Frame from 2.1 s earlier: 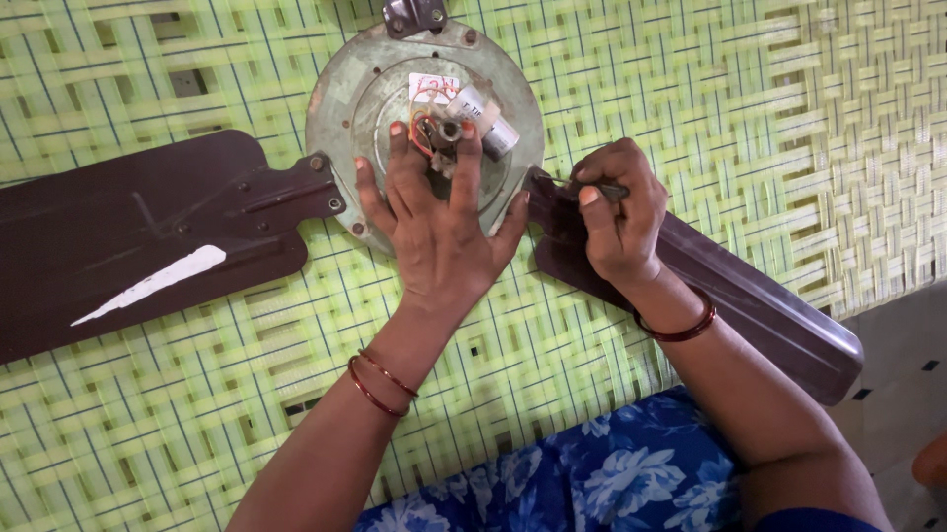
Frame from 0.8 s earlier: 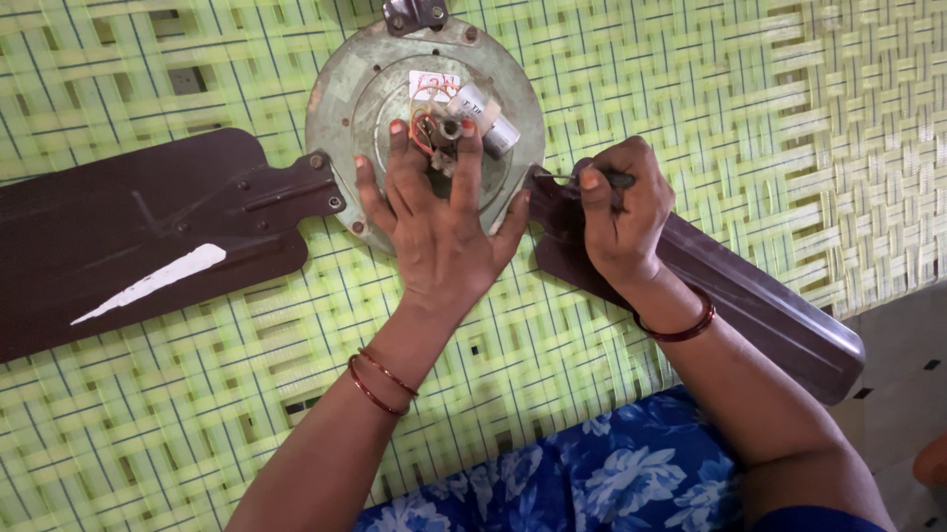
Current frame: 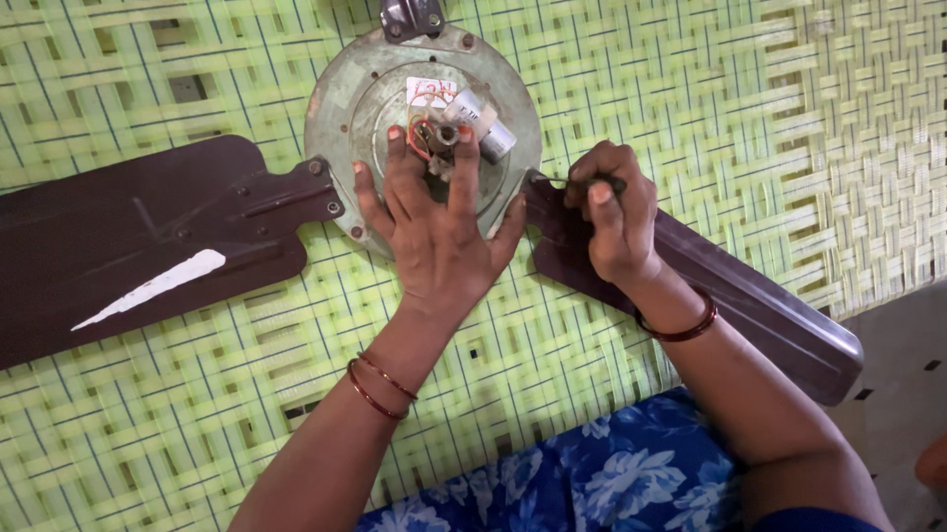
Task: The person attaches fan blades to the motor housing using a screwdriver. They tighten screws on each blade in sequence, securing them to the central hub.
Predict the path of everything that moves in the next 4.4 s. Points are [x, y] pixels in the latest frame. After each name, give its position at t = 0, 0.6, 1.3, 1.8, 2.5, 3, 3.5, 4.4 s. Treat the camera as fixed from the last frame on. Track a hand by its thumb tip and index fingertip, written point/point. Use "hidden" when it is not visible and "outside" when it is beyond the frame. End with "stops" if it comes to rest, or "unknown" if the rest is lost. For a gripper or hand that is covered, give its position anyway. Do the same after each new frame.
right hand: [602, 184]/[581, 171] [577, 169]/[601, 177] [604, 177]/[604, 165] [605, 181]/[604, 174] [586, 184]/[585, 178] [591, 180]/[595, 175] [578, 182]/[587, 174] [583, 178]/[589, 173]

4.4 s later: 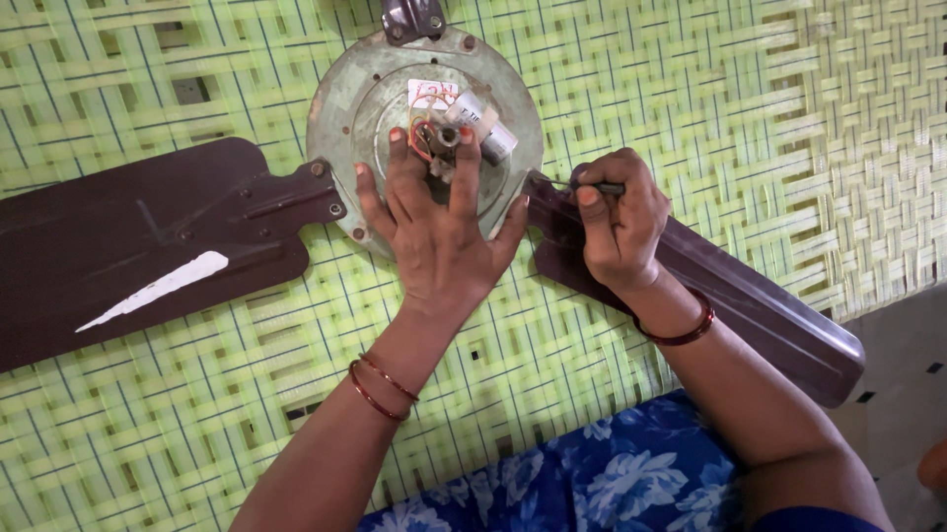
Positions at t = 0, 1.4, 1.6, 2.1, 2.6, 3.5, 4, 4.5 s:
small black-handled screwdriver: [582, 186] [584, 181] [585, 175] [582, 178] [577, 184] [576, 186] [581, 173] [580, 167]
right hand: [584, 180]/[590, 175] [574, 177]/[578, 178] [597, 174]/[575, 170] [585, 179]/[576, 168] [571, 187]/[576, 172] [577, 187]/[576, 171] [585, 171]/[585, 155] [611, 158]/[609, 113]

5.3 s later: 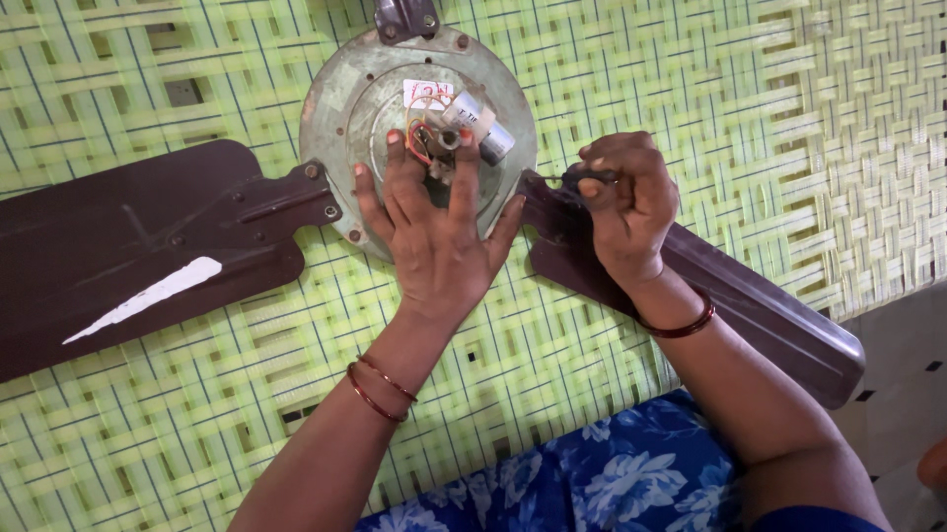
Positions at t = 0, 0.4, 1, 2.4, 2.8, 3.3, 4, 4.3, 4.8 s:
right hand: [583, 181]/[599, 161] [584, 191]/[605, 172] [593, 176]/[610, 164] [589, 167]/[594, 160] [582, 173]/[578, 153] [588, 164]/[596, 147] [569, 170]/[607, 156] [579, 163]/[589, 152] [566, 185]/[592, 167]

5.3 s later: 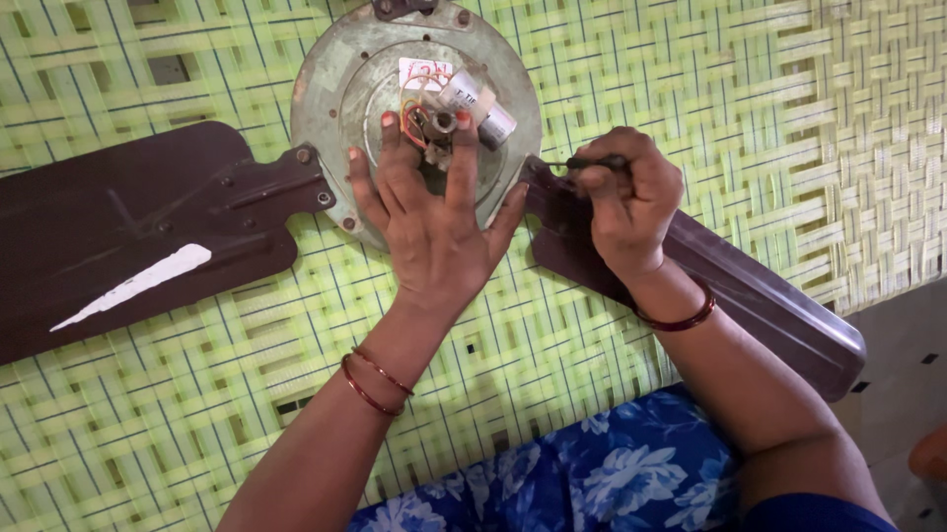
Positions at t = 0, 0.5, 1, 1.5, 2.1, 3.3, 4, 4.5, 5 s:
right hand: [590, 155]/[591, 154] [568, 165]/[596, 162] [600, 170]/[597, 164] [595, 168]/[593, 161] [593, 163]/[593, 162] [592, 168]/[591, 157] [588, 171]/[591, 160] [581, 161]/[587, 158] [589, 159]/[598, 155]

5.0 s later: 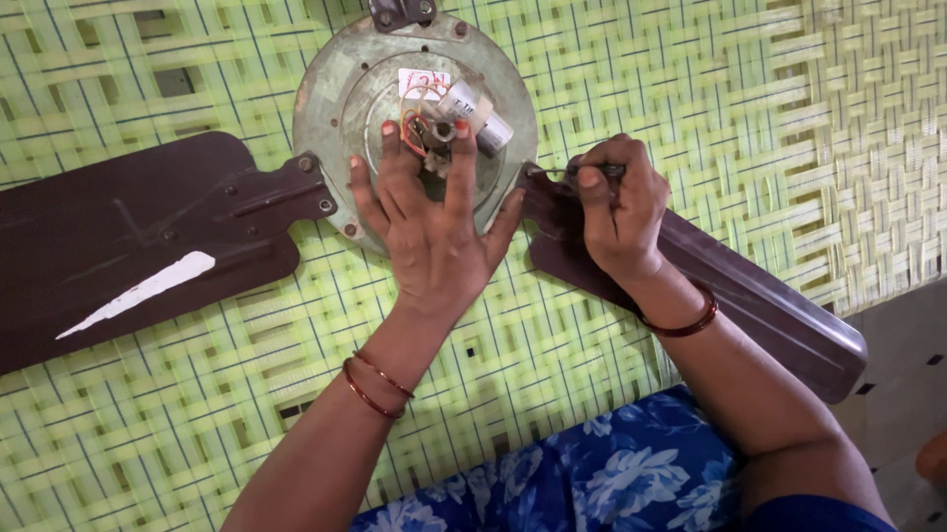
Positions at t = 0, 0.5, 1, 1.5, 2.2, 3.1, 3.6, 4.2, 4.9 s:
right hand: [584, 164]/[592, 160] [580, 167]/[585, 166] [584, 159]/[591, 163] [608, 178]/[598, 165] [602, 173]/[603, 170] [596, 175]/[598, 168] [584, 182]/[589, 170] [598, 179]/[598, 170] [576, 168]/[584, 162]

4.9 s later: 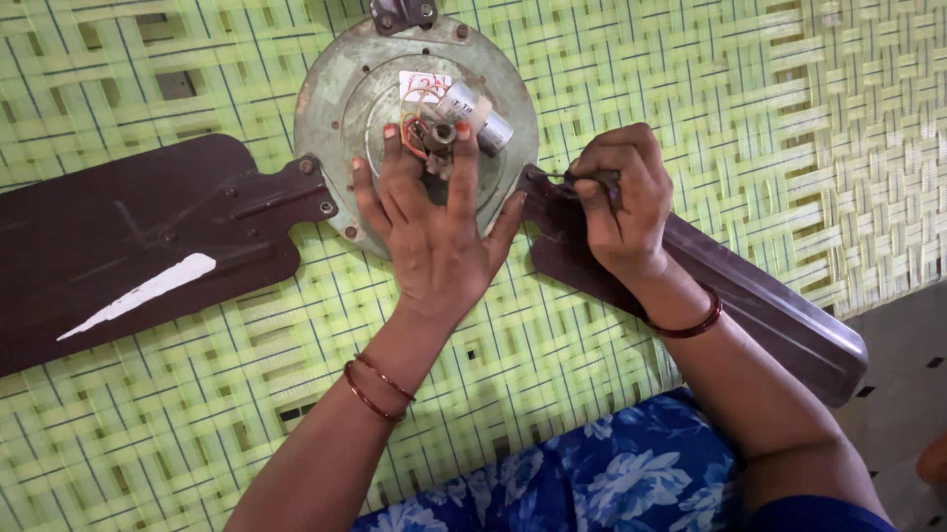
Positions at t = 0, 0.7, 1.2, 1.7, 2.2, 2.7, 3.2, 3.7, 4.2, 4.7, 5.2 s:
small black-handled screwdriver: [577, 176] [577, 174] [579, 168] [582, 164] [587, 170] [583, 171] [584, 166] [588, 154] [578, 175] [575, 183] [580, 165]
right hand: [576, 169]/[584, 164] [562, 165]/[575, 162] [593, 165]/[577, 155] [577, 157]/[585, 147] [610, 165]/[603, 162] [600, 171]/[594, 170] [588, 165]/[590, 160] [585, 151]/[587, 148] [589, 179]/[576, 156] [551, 184]/[577, 172] [603, 165]/[585, 157]

